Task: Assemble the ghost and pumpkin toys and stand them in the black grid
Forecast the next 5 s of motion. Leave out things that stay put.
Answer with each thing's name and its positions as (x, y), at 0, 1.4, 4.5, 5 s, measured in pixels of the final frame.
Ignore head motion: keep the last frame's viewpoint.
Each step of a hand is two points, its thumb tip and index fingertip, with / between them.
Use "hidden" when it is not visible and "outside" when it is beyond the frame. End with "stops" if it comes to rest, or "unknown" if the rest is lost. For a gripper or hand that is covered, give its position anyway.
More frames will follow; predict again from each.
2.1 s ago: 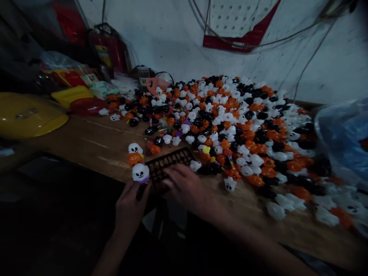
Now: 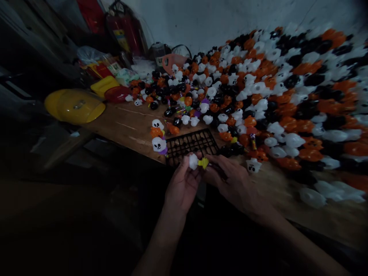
white ghost head: (193, 161) (201, 154) (207, 156) (195, 163)
toy stick with yellow collar: (205, 163) (209, 166) (223, 168) (207, 173)
black ghost head: (225, 152) (225, 152) (224, 153) (211, 160)
left hand: (187, 156)/(192, 154) (210, 149)/(211, 150) (229, 155)/(223, 149) (210, 160)/(207, 153)
right hand: (210, 170)/(205, 159) (241, 154)/(238, 144) (278, 143)/(274, 130) (226, 126)/(225, 126)

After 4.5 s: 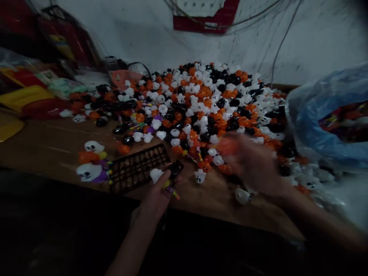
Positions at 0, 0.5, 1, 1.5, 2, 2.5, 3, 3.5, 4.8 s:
white ghost head: (156, 176) (140, 186) (141, 191) (143, 204) (146, 213) (108, 223) (97, 217) (92, 214) (88, 217)
toy stick with yellow collar: (169, 187) (152, 196) (155, 202) hidden hidden hidden hidden hidden hidden
black ghost head: (176, 169) (156, 179) (158, 184) (155, 199) (156, 202) (116, 207) (108, 185) (101, 189) (107, 202)
toy stick with orange collar: hidden (164, 140) (167, 180) (164, 201) (167, 204) (140, 202) (108, 199) (106, 200) (108, 224)
left hand: (173, 172)/(170, 167) (155, 182)/(156, 173) (157, 186)/(160, 176) (161, 204)/(160, 191) (165, 207)/(163, 195) (132, 212)/(130, 196) (106, 207)/(104, 199) (108, 202)/(109, 196) (110, 211)/(112, 196)
right hand: (207, 157)/(205, 146) (172, 144)/(172, 143) (177, 187)/(172, 169) (174, 206)/(166, 191) (178, 209)/(173, 208) (153, 206)/(152, 208) (123, 205)/(117, 203) (124, 203)/(119, 198) (125, 225)/(126, 243)

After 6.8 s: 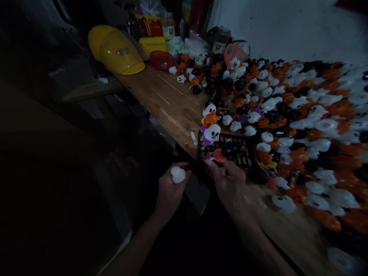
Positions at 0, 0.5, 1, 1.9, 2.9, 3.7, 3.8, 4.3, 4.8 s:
white ghost head: (178, 175) (190, 166) (190, 166) (176, 169) (232, 157) (222, 155) (221, 154) (220, 154) (215, 149)
toy stick with yellow collar: hidden hidden hidden (188, 181) hidden hidden hidden hidden (218, 161)
black ghost head: (231, 151) (221, 148) (210, 150) (212, 145) stops
toy stick with orange collar: (217, 156) (210, 156) (203, 158) (204, 156) (204, 156) hidden hidden hidden hidden
left hand: (190, 173)/(187, 166) (199, 163)/(198, 160) (197, 164)/(197, 161) (187, 174)/(187, 163) (201, 170)/(199, 165) (229, 165)/(231, 142) (228, 159)/(239, 137) (228, 160)/(230, 151) (228, 154)/(229, 148)
right hand: (210, 161)/(210, 162) (204, 160)/(203, 158) (203, 160)/(200, 161) (198, 197)/(191, 193) (227, 164)/(223, 166) (218, 162)/(215, 163) (217, 162)/(215, 162) (215, 164)/(213, 162) (212, 164)/(211, 162)

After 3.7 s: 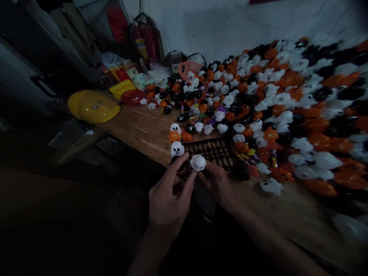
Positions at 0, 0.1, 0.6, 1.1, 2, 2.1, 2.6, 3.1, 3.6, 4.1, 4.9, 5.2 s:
white ghost head: (198, 163) (197, 162) (193, 164) (188, 160) (192, 166) stops
toy stick with yellow collar: hidden hidden hidden (192, 171) (198, 166) stops
black ghost head: (241, 173) (241, 173) (241, 173) (241, 173) (246, 173) (245, 171) (240, 173) (225, 174) (230, 176) (241, 183) (240, 180) (237, 184)
toy stick with white collar: (263, 169) (263, 169) (263, 169) (263, 169) hidden hidden hidden (251, 186) (251, 185) (255, 189) (258, 186) (266, 190)
left hand: (191, 175)/(185, 155) (184, 172)/(182, 152) (197, 168)/(199, 158) (196, 162)/(198, 156) (243, 163)/(256, 163) (241, 157)/(253, 159) (249, 180)/(243, 169) (226, 168)/(229, 166) (228, 168)/(240, 168) (240, 173)/(248, 174) (240, 170)/(249, 171) (235, 172)/(247, 173)
right hand: (197, 170)/(195, 172) (197, 170)/(195, 171) (196, 173)/(194, 172) (194, 173)/(193, 172) (263, 157)/(265, 162) (260, 157)/(262, 160) (272, 149)/(281, 155) (263, 194)/(261, 184) (260, 195)/(259, 184) (258, 202)/(258, 189) (266, 198)/(265, 191) (282, 197)/(276, 190)

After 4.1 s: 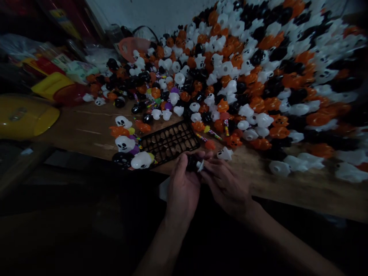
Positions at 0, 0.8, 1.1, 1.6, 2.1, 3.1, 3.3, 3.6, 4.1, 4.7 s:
black ghost head: (192, 163) (192, 160) (193, 164) (194, 165) (196, 166) (203, 173) (203, 173) (203, 171) (204, 174) (215, 174)
toy stick with white collar: (201, 165) (201, 162) (210, 163) (207, 167) (207, 169) (213, 173) (213, 174) (215, 173) (217, 175) (227, 173)
left hand: (186, 155)/(193, 154) (187, 152)/(195, 151) (186, 154)/(196, 152) (187, 156)/(198, 155) (189, 157)/(196, 156) (198, 166)/(209, 168) (199, 168)/(209, 165) (203, 171)/(209, 162) (211, 175)/(215, 163) (226, 182)/(231, 164)
right hand: (206, 175)/(200, 165) (210, 171)/(206, 165) (222, 165)/(218, 160) (217, 169)/(212, 162) (214, 177)/(211, 168) (223, 183)/(216, 170) (224, 184)/(216, 171) (225, 183)/(215, 171) (223, 180)/(218, 176) (225, 171)/(225, 178)

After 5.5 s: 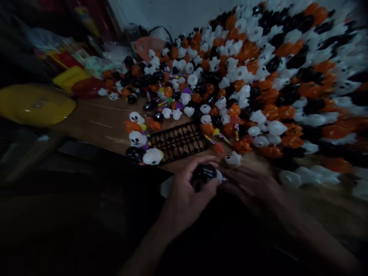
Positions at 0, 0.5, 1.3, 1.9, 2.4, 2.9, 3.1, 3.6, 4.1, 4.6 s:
black plastic grid: (177, 143) (177, 143) (166, 153) (174, 152) stops
white ghost head: (152, 157) (152, 157) (132, 162) (142, 161) (127, 162) (128, 161) (129, 160) (131, 161) (131, 159) hidden
toy stick with yellow collar: (162, 156) (162, 156) (144, 160) hidden hidden hidden hidden hidden hidden hidden
black ghost head: (135, 154) (135, 154) (124, 148) (132, 149) (117, 151) (117, 151) (117, 151) (117, 151) (117, 151) hidden
black ghost head: (204, 176) (181, 134) (167, 132) (155, 139) (156, 139) (155, 138) (153, 140) (152, 143) (156, 144) hidden
toy stick with white collar: (219, 177) (184, 146) (164, 141) (153, 146) (154, 147) (153, 146) hidden hidden hidden hidden
left hand: (216, 176)/(214, 158) (152, 179)/(145, 174) (150, 165)/(149, 161) (152, 167)/(153, 166) (138, 170)/(129, 160) (142, 165)/(131, 155) (143, 165)/(133, 155) (145, 166)/(132, 156) (148, 165)/(132, 155) (154, 148)/(144, 131)
right hand: (231, 183)/(219, 173) (188, 155)/(185, 156) (162, 147)/(161, 144) (153, 152)/(148, 151) (154, 153)/(150, 149) (153, 153)/(150, 151) (153, 153)/(152, 154) (151, 153)/(149, 158) (154, 154)/(152, 156) (153, 155)/(148, 157)

